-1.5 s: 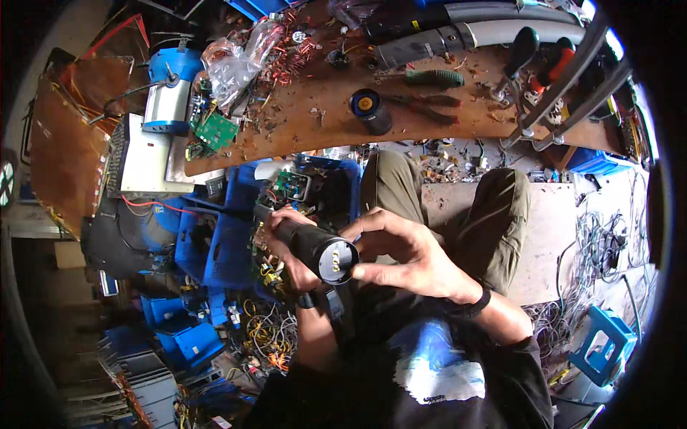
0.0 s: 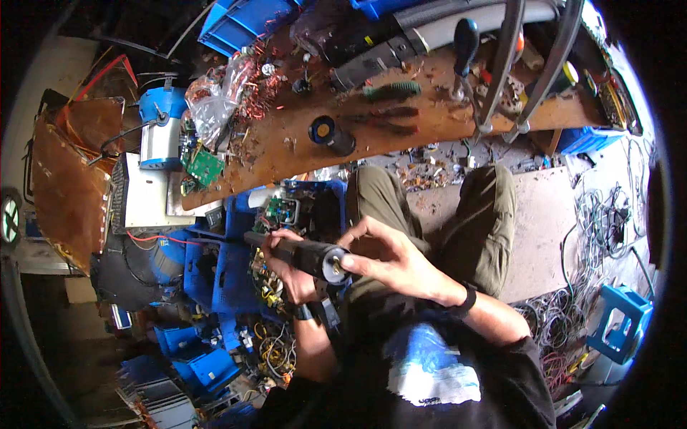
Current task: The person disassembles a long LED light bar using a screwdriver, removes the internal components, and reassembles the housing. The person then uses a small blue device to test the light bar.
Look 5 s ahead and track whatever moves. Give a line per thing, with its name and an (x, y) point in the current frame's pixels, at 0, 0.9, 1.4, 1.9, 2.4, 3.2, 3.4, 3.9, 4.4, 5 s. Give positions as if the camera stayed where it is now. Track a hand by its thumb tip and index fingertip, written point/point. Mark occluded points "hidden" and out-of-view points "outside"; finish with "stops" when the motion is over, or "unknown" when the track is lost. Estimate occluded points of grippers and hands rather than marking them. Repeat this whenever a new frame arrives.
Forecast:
long black LED light bar: (292, 252) (307, 71) (324, 67) (307, 79) (320, 87) stops
black cylindrical battery housing: (335, 137) (335, 137) (340, 141) (311, 166) (395, 206) (480, 244) (470, 261) (462, 273) (458, 276) (453, 274)
blue battery pack: (324, 131) (324, 131) (346, 133) hidden hidden (401, 220) (408, 222) (434, 238) (441, 240) (444, 240)
left hand: (265, 238)/(269, 246) (346, 154)/(307, 122) (360, 147)/(330, 118) (301, 169)/(299, 159) (372, 203)/(387, 186) (396, 222)/(395, 187) (407, 232)/(399, 189) (439, 254)/(440, 218) (439, 251)/(447, 216) (440, 252)/(449, 217)
right hand: (346, 269)/(343, 249) (447, 203)/(457, 159) (372, 128)/(383, 99) (374, 156)/(371, 106) (404, 222)/(415, 184) (493, 221)/(479, 214) (468, 229)/(456, 229) (457, 238)/(438, 238) (453, 239)/(435, 241) (449, 238)/(431, 240)

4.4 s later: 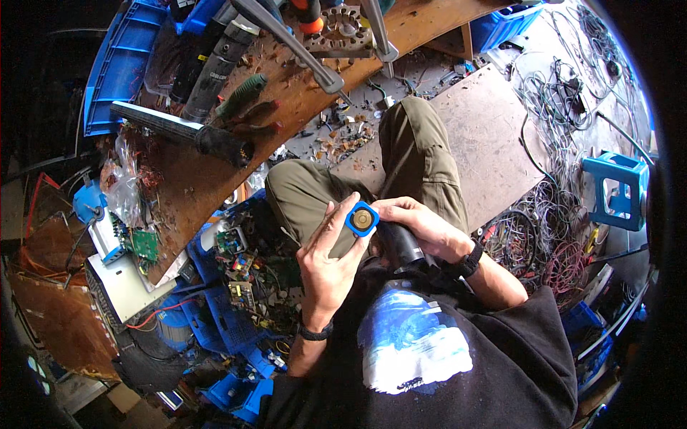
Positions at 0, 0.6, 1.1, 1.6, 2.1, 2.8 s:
black cylindrical battery housing: (400, 245) (397, 242) (397, 242) (402, 242) (404, 241) (384, 240)
blue battery pack: (361, 220) (364, 218) (369, 219) (327, 212) (327, 213) (333, 213)
left hand: (365, 231)/(352, 196) (367, 231)/(355, 195) (367, 232)/(359, 198) (309, 213)/(311, 199) (299, 213)/(321, 199) (315, 213)/(326, 208)
right hand: (377, 210)/(361, 218) (375, 209)/(360, 217) (376, 207)/(360, 215) (377, 207)/(367, 221) (380, 203)/(371, 219) (358, 218)/(360, 220)

